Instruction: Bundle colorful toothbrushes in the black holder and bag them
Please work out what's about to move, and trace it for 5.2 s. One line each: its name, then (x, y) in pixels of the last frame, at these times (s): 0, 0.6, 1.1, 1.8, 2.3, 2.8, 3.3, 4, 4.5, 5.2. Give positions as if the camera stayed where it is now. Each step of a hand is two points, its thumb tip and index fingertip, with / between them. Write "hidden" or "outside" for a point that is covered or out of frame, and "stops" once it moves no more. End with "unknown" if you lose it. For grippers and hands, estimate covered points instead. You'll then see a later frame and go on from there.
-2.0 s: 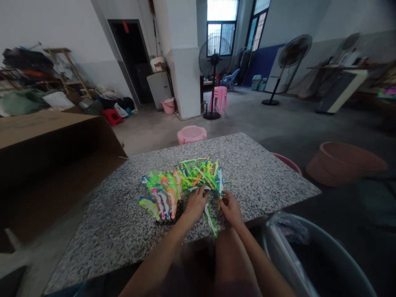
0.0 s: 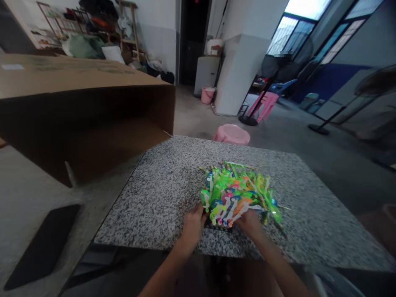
black holder with colorful toothbrushes: (225, 211) (225, 211) (221, 205) (222, 203) (222, 203) (222, 203) (222, 203) (222, 203) (222, 203) (220, 200)
green and white toothbrush: (205, 200) (202, 188) (199, 186) hidden hidden hidden hidden hidden hidden hidden
green and white toothbrush: hidden hidden hidden hidden hidden (258, 217) (272, 217) (196, 189) (200, 189) hidden
yellow-green toothbrush: hidden hidden hidden hidden hidden (313, 207) (304, 216) (250, 198) (242, 200) hidden
left hand: (204, 214)/(207, 209) (200, 211)/(205, 205) (199, 209)/(203, 205) (199, 208)/(198, 202) (247, 206)/(249, 200) (247, 225)/(248, 216) (270, 234)/(269, 229) (206, 208)/(205, 209) stops
right hand: (230, 215)/(230, 212) (228, 212)/(229, 203) (227, 206)/(226, 199) (262, 204)/(259, 196) (266, 193)/(260, 190) (293, 213)/(285, 209) (277, 228)/(277, 234) (234, 209)/(237, 208) (229, 212)/(232, 209) (237, 213)/(235, 203)

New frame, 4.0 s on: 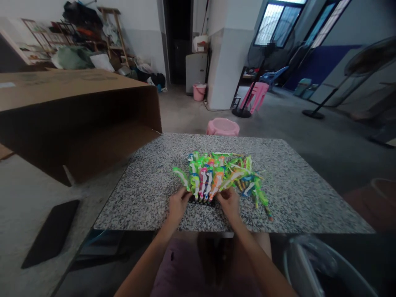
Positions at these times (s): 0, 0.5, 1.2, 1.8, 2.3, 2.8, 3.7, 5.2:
blue and white toothbrush: (249, 189) (249, 189) (249, 189) (227, 198) (231, 197) (234, 189) (215, 181) (219, 179)
right hand: (216, 192)/(220, 191) (214, 195)/(216, 193) (221, 196)/(220, 187) (234, 202)/(227, 195) (247, 186)/(242, 187) (220, 199)/(223, 197) (212, 195)/(212, 193) (248, 182)/(246, 177)

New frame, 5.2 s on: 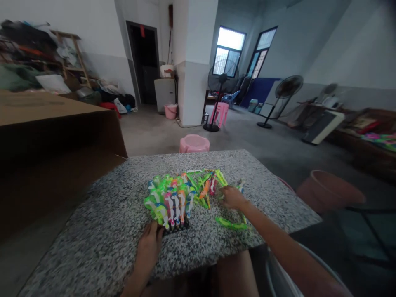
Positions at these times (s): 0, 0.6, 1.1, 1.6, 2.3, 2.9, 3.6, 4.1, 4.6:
black holder with colorful toothbrushes: (173, 210) (173, 210) (173, 210) (173, 210) (173, 210) (173, 210) (171, 208) (171, 209) (169, 202)
pink and white toothbrush: (213, 185) (214, 182) (219, 219) (195, 207) (188, 202) (188, 202) (188, 202) (186, 203) (182, 194)
orange and white toothbrush: (205, 189) (205, 189) (205, 189) (205, 189) (204, 193) (208, 245) (152, 217) (151, 213) hidden
left hand: (161, 228)/(162, 228) (160, 228)/(162, 227) (162, 229)/(163, 229) (163, 228)/(163, 229) (161, 228)/(160, 226) (198, 293)/(204, 295) (162, 228)/(161, 221) (161, 230)/(159, 223) (188, 237)/(177, 229)
right hand: (222, 198)/(220, 193) (219, 173)/(217, 175) (201, 223)/(204, 220) (192, 223)/(193, 213) (214, 190)/(208, 186) (205, 265)/(203, 255) (189, 216)/(185, 214) (187, 229)/(183, 217) (235, 228)/(231, 223)

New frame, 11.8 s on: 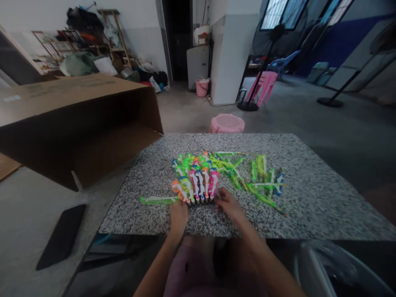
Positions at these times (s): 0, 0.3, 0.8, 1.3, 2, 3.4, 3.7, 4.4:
orange and white toothbrush: (179, 190) (183, 189) (183, 194) (183, 194) (183, 194) (183, 194) (183, 194) (179, 182)
green and white toothbrush: (158, 200) (158, 200) (108, 230) (99, 217) (151, 190) (179, 182) hidden hidden
clear plastic bag: (201, 206) (201, 210) (198, 205) (183, 202) (198, 211) (198, 212) (198, 211) (205, 203)
right hand: (213, 200)/(216, 196) (216, 202)/(218, 201) (215, 204)/(222, 200) (176, 223)/(172, 209) (186, 222)/(186, 219) (184, 224)/(182, 223) (182, 226)/(180, 223) (219, 204)/(222, 207)

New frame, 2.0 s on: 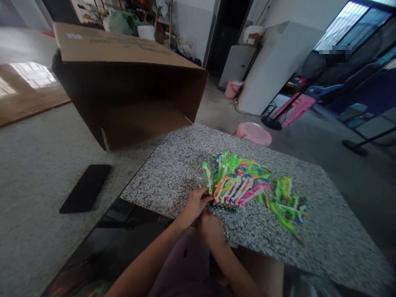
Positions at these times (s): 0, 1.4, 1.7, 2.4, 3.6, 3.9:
black holder with colorful toothbrushes: (233, 190) (233, 190) (233, 190) (230, 182) (243, 188) (252, 196)
pink and white toothbrush: (254, 193) (254, 193) (254, 193) (246, 185) hidden hidden
orange and white toothbrush: (218, 188) (218, 188) (218, 188) (215, 176) (229, 207) (242, 224)
green and white toothbrush: (208, 177) (234, 179) hidden hidden hidden hidden
clear plastic bag: (217, 210) (215, 210) (216, 210) (227, 205) (233, 202) (245, 210)
left hand: (213, 198)/(211, 201) (210, 200)/(209, 203) (210, 200)/(208, 203) (213, 198)/(208, 193) (212, 182)/(211, 174) (218, 182)/(215, 177)
right hand: (203, 216)/(201, 213) (200, 217)/(197, 215) (199, 218)/(196, 215) (244, 211)/(246, 215) unknown

